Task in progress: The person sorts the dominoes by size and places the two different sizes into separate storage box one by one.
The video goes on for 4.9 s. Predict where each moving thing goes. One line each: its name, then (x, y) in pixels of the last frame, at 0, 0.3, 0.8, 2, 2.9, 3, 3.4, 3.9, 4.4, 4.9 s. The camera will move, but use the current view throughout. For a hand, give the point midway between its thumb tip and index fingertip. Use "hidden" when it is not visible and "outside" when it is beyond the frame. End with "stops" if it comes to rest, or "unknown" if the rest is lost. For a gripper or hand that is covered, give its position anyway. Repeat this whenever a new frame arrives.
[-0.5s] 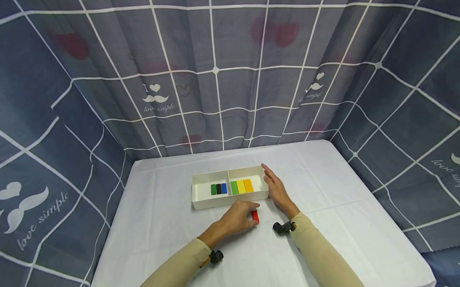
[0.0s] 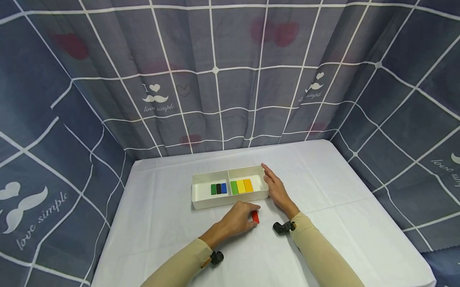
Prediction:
red domino: (256, 217) (256, 217) (256, 217) (255, 208) (248, 196) (246, 195) (241, 191) (230, 185) (219, 182) (210, 182)
left hand: (258, 219) (258, 220) (257, 218) (257, 207) (249, 197) (248, 196) (242, 191) (232, 186) (219, 183) (211, 183)

